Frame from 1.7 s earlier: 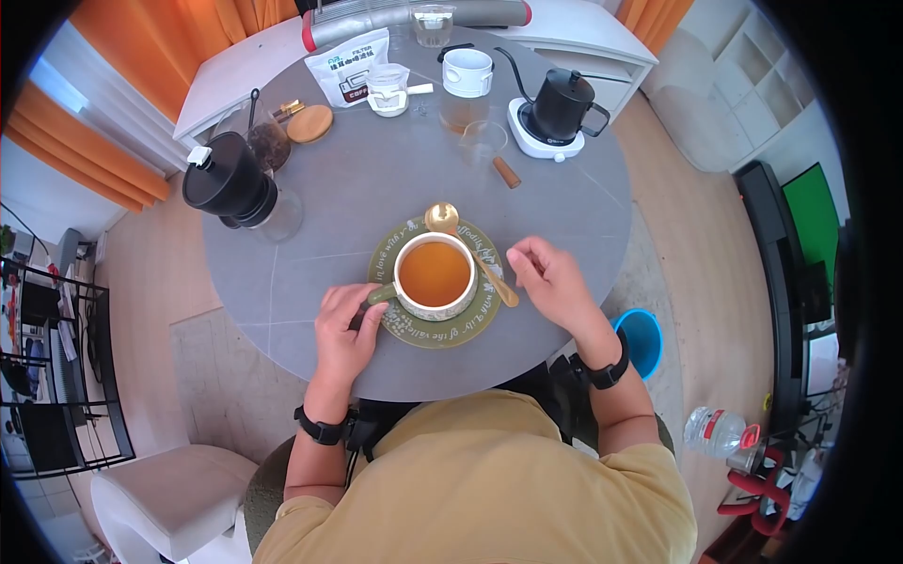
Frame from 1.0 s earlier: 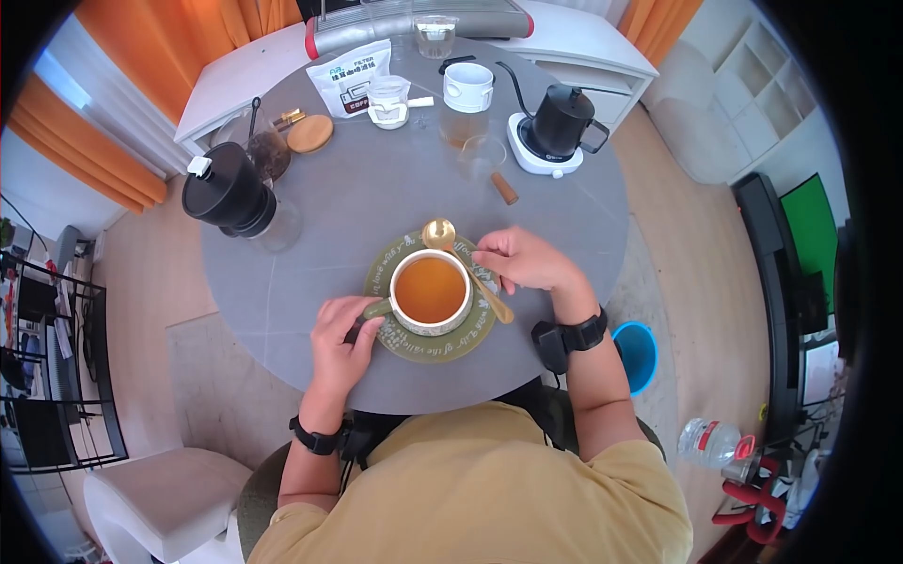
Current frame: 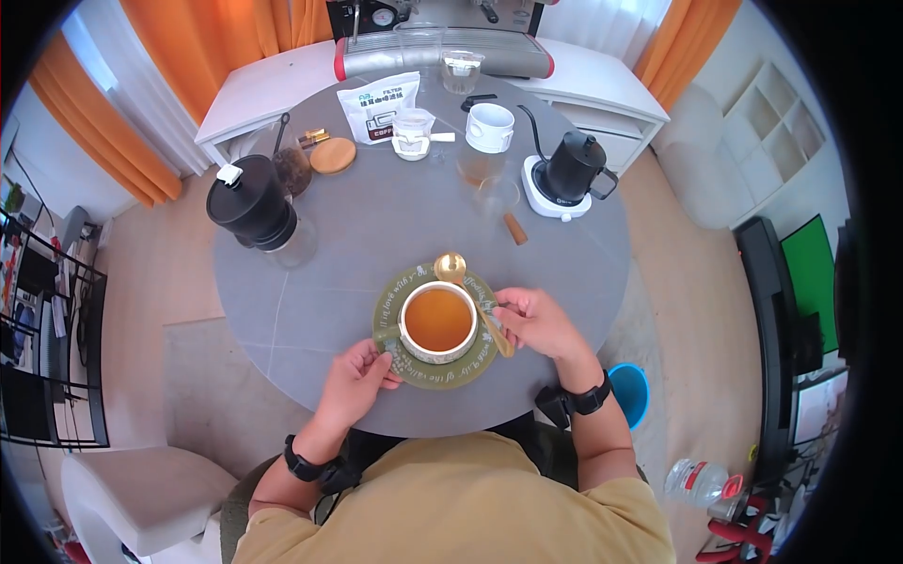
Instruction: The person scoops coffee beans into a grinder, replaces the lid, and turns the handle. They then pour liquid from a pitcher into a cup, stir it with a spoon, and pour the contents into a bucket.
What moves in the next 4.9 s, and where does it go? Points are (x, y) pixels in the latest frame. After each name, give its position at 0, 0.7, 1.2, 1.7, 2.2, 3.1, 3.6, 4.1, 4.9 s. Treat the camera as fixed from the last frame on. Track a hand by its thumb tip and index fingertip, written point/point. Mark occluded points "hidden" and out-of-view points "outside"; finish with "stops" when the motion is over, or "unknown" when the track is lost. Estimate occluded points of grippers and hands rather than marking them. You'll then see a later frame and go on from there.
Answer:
patterned ceramic cup with green handle: (439, 321) (394, 238) (391, 209) (396, 198) stops
green saucer with white lettering: (437, 330) (394, 250) (391, 223) (396, 212) stops
gold spoon: (477, 303) (433, 228) (428, 202) (434, 188) (436, 199) stops
small glass pitcher with wooden handle: (498, 197) (498, 197) (498, 197) (498, 197) (498, 197) (507, 183) (339, 146) (325, 148) (323, 159)
left hand: (389, 353)/(396, 354) (346, 265)/(356, 268) (346, 234)/(355, 239) (352, 220)/(362, 225) (358, 230)/(347, 245) (526, 228)/(533, 237) (356, 192)/(374, 200) (335, 190)/(351, 198) (333, 192)/(348, 198)
right hand: (495, 312)/(484, 311) (449, 234)/(441, 240) (446, 207)/(440, 212) (445, 204)/(444, 205) (478, 212)/(492, 211) (550, 195)/(541, 213) (456, 228)/(451, 238) (328, 212)/(327, 200) (391, 206)/(380, 226)

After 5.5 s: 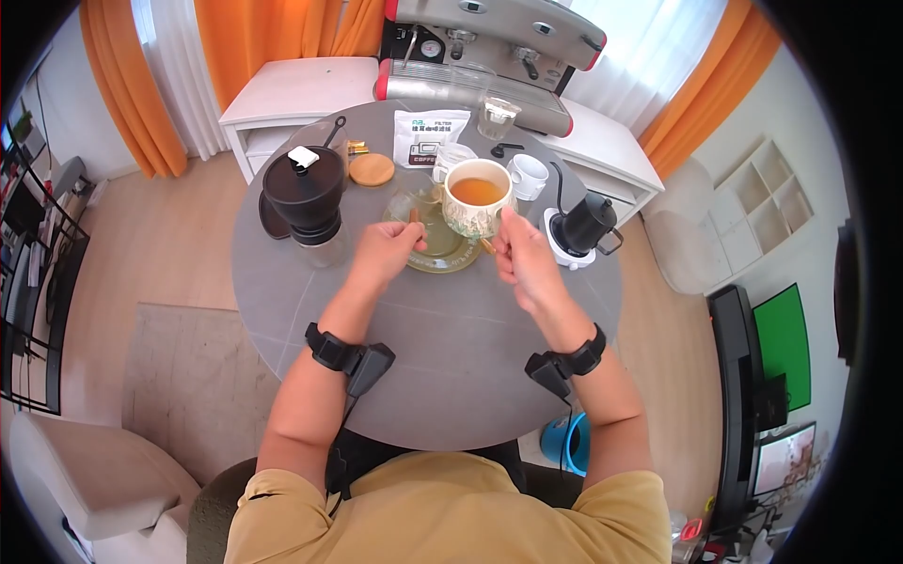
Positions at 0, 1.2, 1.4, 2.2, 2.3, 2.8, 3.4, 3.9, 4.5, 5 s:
patterned ceramic cup with green handle: (477, 197) (469, 186) (468, 185) (465, 183) (465, 183) (463, 181) stops
small glass pitcher with wooden handle: (412, 199) (427, 209) stops
left hand: (418, 226)/(424, 237) (437, 241)/(440, 255) (437, 240)/(440, 252) (438, 242)/(443, 253) stops
right hand: (509, 207)/(507, 238) (491, 177)/(495, 203) (490, 175)/(493, 202) (487, 175)/(492, 200) (485, 175)/(492, 199) (481, 172)/(488, 192) (478, 171)/(484, 185) (476, 172)/(484, 183) (472, 175)/(488, 194) (469, 178)/(493, 199)

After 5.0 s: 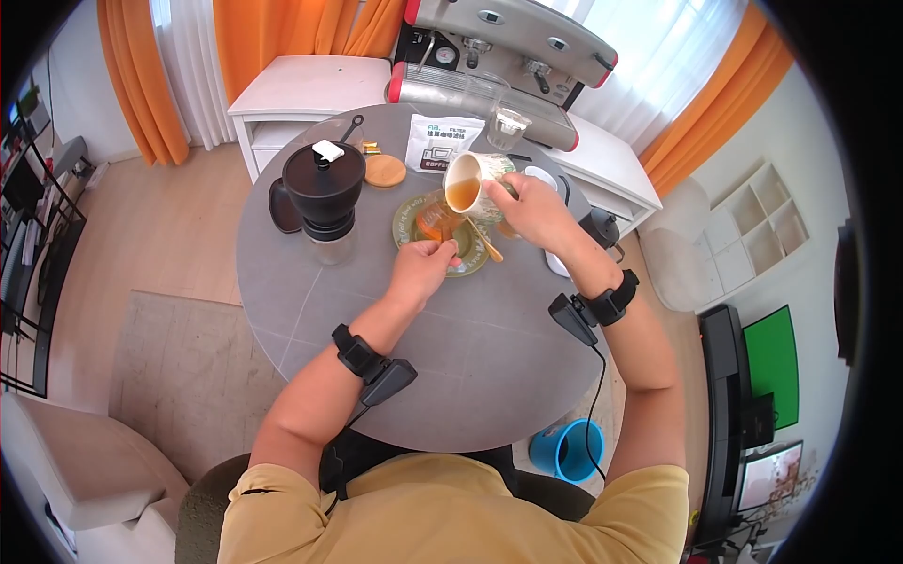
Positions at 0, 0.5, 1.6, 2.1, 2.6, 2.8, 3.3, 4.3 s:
patterned ceramic cup with green handle: (473, 185) (472, 186) (470, 184) (479, 180) (500, 189) (517, 203) (660, 343) (588, 443)
small glass pitcher with wooden handle: (439, 217) (438, 218) (440, 219) (441, 216) (443, 210) (442, 210) (467, 217) (526, 253)
left hand: (454, 244)/(458, 255) (455, 245)/(458, 257) (456, 244)/(460, 257) (456, 242)/(461, 253) (453, 235)/(459, 246) (454, 236)/(459, 245) (467, 242)/(474, 252) (530, 275)/(531, 281)
right hand: (488, 185)/(507, 207) (485, 189)/(501, 205) (480, 194)/(497, 200) (508, 168)/(510, 193) (541, 186)/(542, 211) (563, 202)/(564, 231) (693, 352)/(687, 376) (590, 445)/(585, 454)

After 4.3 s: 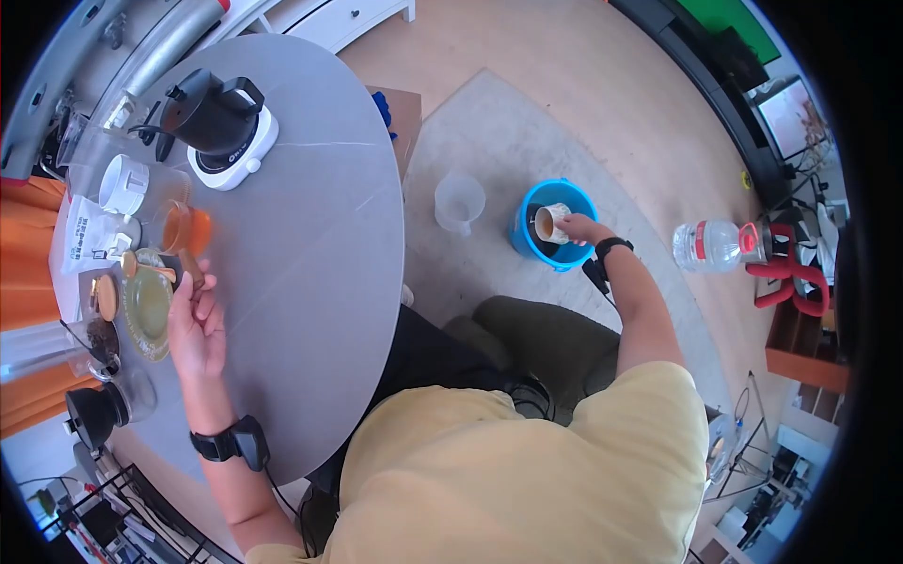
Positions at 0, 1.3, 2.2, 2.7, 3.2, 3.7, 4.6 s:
patterned ceramic cup with green handle: (552, 223) (566, 223) (384, 137) (205, 297) (207, 288) stops
green saucer with white lettering: (150, 303) (150, 303) (150, 303) (150, 303) (148, 311) (137, 379) (173, 408)
gold spoon: (151, 268) (151, 268) (151, 268) (151, 268) (147, 274) (139, 336) (213, 295)
left hand: (184, 275)/(201, 262) (194, 256)/(213, 245) (181, 321)/(201, 307) (156, 360)/(168, 348) (156, 358)/(163, 346) (149, 436)/(158, 426) (185, 466)/(194, 456)
right hand: (555, 222)/(561, 233) (571, 215)/(573, 224) (483, 124)/(497, 186) (219, 293)/(246, 320) (225, 289)/(248, 312) (177, 367)/(209, 362) (203, 311)/(235, 341)

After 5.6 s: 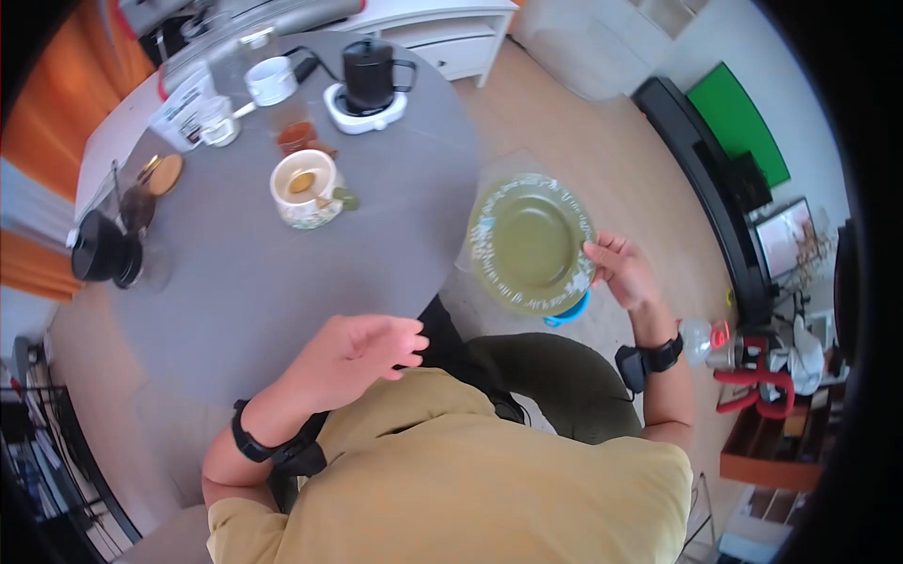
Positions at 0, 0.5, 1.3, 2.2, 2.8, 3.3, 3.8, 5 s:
patterned ceramic cup with green handle: (306, 189) (306, 189) (306, 189) (306, 189) (306, 189) (306, 189) (306, 190) (212, 172)
green saucer with white lettering: (531, 243) (592, 269) (586, 273) (446, 176) (195, 235) (223, 188) stops
gold spoon: (319, 195) (319, 195) (319, 195) (319, 195) (319, 195) (319, 195) (313, 193) (207, 183)
left hand: (405, 332)/(417, 327) (361, 319)/(371, 324) (337, 310)/(348, 317) (322, 345)/(343, 322) (178, 295)/(195, 292) (205, 227)/(215, 229) (199, 219)/(218, 230) unknown
right hand: (587, 243)/(577, 248) (615, 274)/(614, 278) (593, 269)/(594, 270) (507, 187)/(495, 180) (227, 233)/(228, 244) (362, 235)/(368, 236) (339, 191)/(345, 211) (223, 184)/(227, 200)

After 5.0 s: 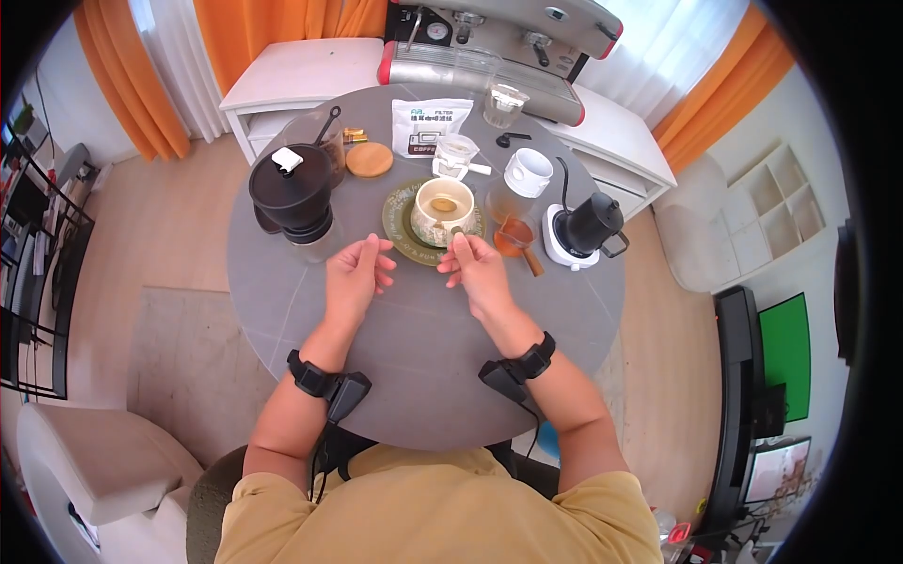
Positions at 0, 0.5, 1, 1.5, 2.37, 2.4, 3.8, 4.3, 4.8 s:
gold spoon: (436, 217) (427, 214) (427, 214) (426, 201) stops
white coffee dripper: (528, 172) (528, 172) (528, 172) (528, 172) (528, 169) (527, 171) (532, 217) stops
right hand: (457, 235)/(446, 248) (441, 249)/(436, 258) (472, 254)/(468, 268) (471, 256)/(466, 265) (512, 173)/(552, 152) (512, 173)/(551, 152) (526, 263)/(536, 263) (553, 245)/(559, 260) (574, 241)/(561, 257)

